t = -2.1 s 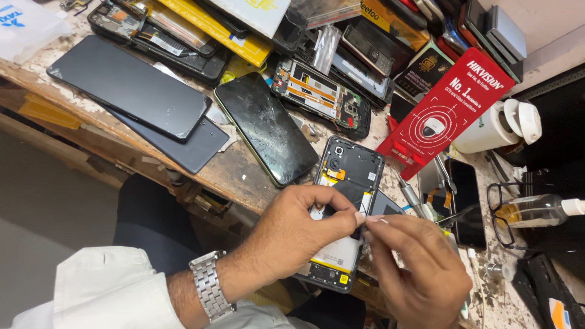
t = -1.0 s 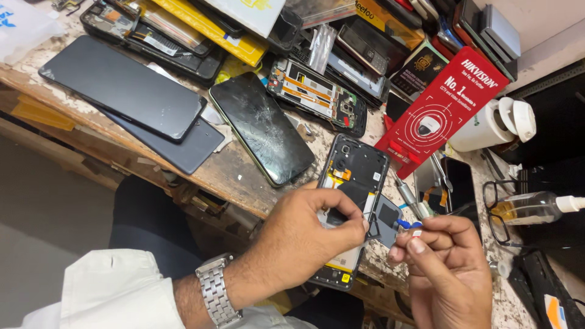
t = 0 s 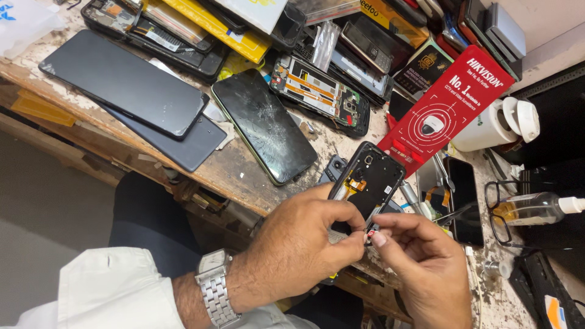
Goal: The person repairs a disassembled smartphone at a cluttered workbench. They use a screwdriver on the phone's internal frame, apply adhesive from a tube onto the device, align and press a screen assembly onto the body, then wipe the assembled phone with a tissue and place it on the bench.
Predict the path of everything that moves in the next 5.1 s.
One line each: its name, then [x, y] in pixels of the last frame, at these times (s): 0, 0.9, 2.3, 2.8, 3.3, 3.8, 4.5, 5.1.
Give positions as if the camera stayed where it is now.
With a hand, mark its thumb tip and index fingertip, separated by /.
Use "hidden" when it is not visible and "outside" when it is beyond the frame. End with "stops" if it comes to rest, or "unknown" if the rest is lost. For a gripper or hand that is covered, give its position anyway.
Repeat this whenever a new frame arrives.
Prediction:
opened black smartphone body: [355, 206] [355, 206] [360, 225] [353, 244] [339, 237] [337, 234] [339, 227] [348, 211]
small black SIM tray: [371, 232] [365, 230] hidden [432, 251] [419, 236] [396, 216] [387, 211] hidden
tiny red and white SIM card: [371, 234] [365, 229] hidden hidden hidden [396, 216] hidden hidden
left hand: [361, 243]/[354, 235] [361, 242]/[354, 231] [335, 248]/[350, 159] [323, 264]/[347, 183] [339, 219]/[362, 188] [345, 236]/[341, 164] [340, 233]/[339, 157] [345, 229]/[333, 145]
right hand: [379, 238]/[378, 224] [372, 233]/[370, 228] [467, 239]/[469, 233] [447, 262]/[447, 253] [429, 241]/[427, 231] [404, 217]/[400, 213] [394, 210]/[398, 203] [390, 197]/[389, 191]

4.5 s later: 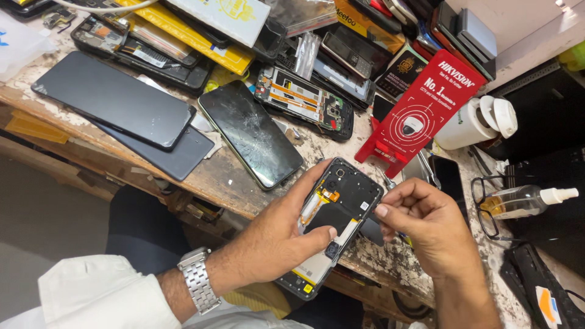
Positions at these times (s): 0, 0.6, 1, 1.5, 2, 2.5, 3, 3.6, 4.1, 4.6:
opened black smartphone body: [329, 228] [336, 212] [321, 242] [331, 262] [329, 280] [327, 280] [319, 289] [316, 297] [316, 299] [313, 304]
small black SIM tray: [377, 210] hidden hidden hidden [408, 250] [399, 258] [383, 243] hidden hidden hidden
left hand: [330, 234]/[326, 160] [334, 230]/[318, 149] [332, 220]/[342, 195] [339, 247]/[358, 223] [335, 267]/[365, 244] [330, 268]/[359, 241] [318, 271]/[359, 265] [312, 281]/[360, 275] [312, 281]/[359, 278] [313, 285]/[356, 284]
right hand: [383, 209]/[387, 202] [379, 197]/[378, 191] [402, 212]/[409, 206] [405, 227]/[395, 221] [409, 252]/[428, 246] [407, 267]/[414, 260] [390, 256]/[394, 240] [389, 269]/[389, 252] [390, 267]/[391, 250] [382, 283]/[382, 264]

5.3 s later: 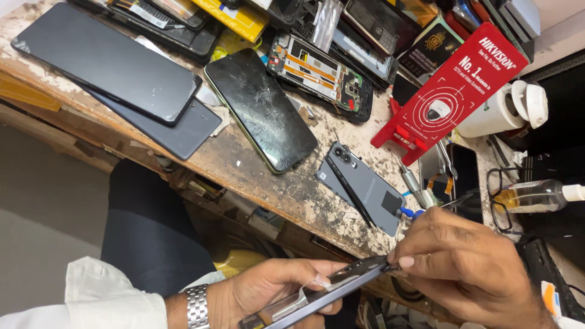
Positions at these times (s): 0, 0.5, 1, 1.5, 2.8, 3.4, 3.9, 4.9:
opened black smartphone body: [316, 293] [317, 290] [319, 290] [324, 286] [316, 295] [311, 274] [293, 263] [292, 237]
small black SIM tray: [391, 268] [396, 268] [410, 265] hidden hidden hidden hidden hidden
left hand: [323, 279]/[364, 281] [324, 277]/[373, 277] [323, 279]/[366, 277] [326, 276]/[368, 266] [325, 283]/[368, 283] [319, 258]/[356, 245] [266, 272]/[306, 243] [264, 257]/[303, 213]
right hand: [400, 280]/[409, 265] [397, 282]/[409, 265] [414, 273]/[431, 261] [421, 267]/[449, 254] [399, 291]/[402, 271] [384, 281]/[395, 259] outside [446, 105]/[460, 100]

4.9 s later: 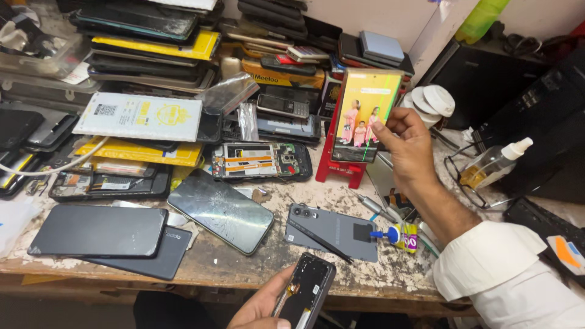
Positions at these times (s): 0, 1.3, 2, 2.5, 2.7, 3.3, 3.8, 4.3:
opened black smartphone body: [303, 294] [265, 297] [270, 275] [297, 268] [294, 278] [285, 290] [293, 294] [293, 296]
phone back cover, gray inside and dark outside: [332, 232] [329, 227] [347, 180] [314, 241] [317, 259] [310, 280] [319, 283] [321, 291]
left hand: [283, 325]/[306, 267] [257, 303]/[268, 241] [273, 273]/[256, 227] [308, 253]/[310, 250] [307, 264]/[310, 258] [297, 279]/[304, 272] [304, 286]/[308, 279] [307, 294]/[310, 291]
right hand: [376, 125]/[385, 116] [341, 251]/[348, 210] [368, 180]/[370, 173] [349, 229]/[343, 218] [340, 230]/[336, 213] [382, 161]/[380, 167] [327, 226]/[334, 225] [370, 197]/[374, 165]

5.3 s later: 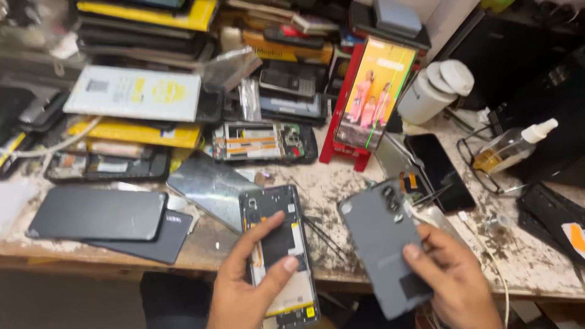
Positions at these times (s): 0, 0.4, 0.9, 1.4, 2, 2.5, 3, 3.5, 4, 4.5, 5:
opened black smartphone body: [279, 256] [258, 256] [323, 227] [328, 228] [334, 222] [335, 222] [331, 229] [322, 233] [312, 233] [327, 248] [332, 255]
phone back cover, gray inside and dark outside: [386, 247] [415, 246] [455, 245] [393, 223] [334, 220] [335, 220] [331, 229] [322, 233] [312, 233] [327, 248] [332, 255]
left hand: [296, 264]/[283, 219] [252, 263]/[211, 205] [316, 235]/[288, 186] [309, 235]/[304, 192] [304, 226]/[313, 195] [315, 228]/[319, 194] [306, 224]/[310, 194] [308, 240]/[303, 202] [306, 244]/[298, 210] [315, 260]/[311, 222] [320, 269]/[318, 225]
right hand: [414, 254]/[404, 242] [406, 274]/[390, 251] [455, 216]/[410, 207] [412, 229]/[399, 201] [327, 254]/[333, 209] [324, 255]/[327, 213] [359, 238]/[364, 201] [369, 249]/[361, 244] [363, 261]/[358, 246] [359, 242]/[352, 228] [358, 232]/[355, 229]

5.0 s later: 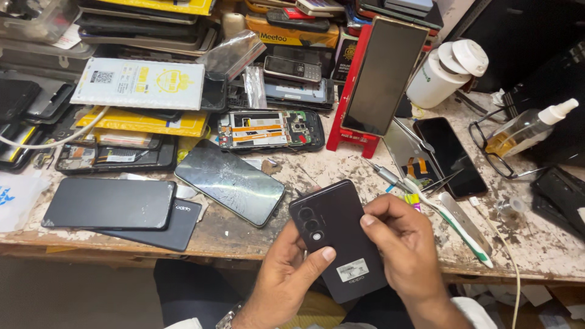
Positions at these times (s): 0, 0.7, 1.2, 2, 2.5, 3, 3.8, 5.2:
opened black smartphone body: [340, 241] [347, 255] [347, 263] [341, 264] [340, 263] [342, 264] [336, 234] [278, 213]
phone back cover, gray inside and dark outside: [340, 241] [347, 255] [347, 263] [343, 263] [342, 263] [344, 264] [336, 234] hidden
left hand: [328, 255]/[325, 212] [339, 264]/[343, 235] [340, 271]/[344, 244] [337, 269]/[333, 254] [333, 274]/[330, 253] [337, 258]/[329, 257] [317, 242]/[324, 216] [275, 224]/[276, 201]
right hand: [366, 219]/[363, 215] [373, 201]/[365, 194] [353, 215]/[348, 206] [351, 220]/[338, 208] [357, 218]/[344, 215] [351, 219]/[342, 215] [366, 248]/[363, 239] [317, 258]/[321, 230]

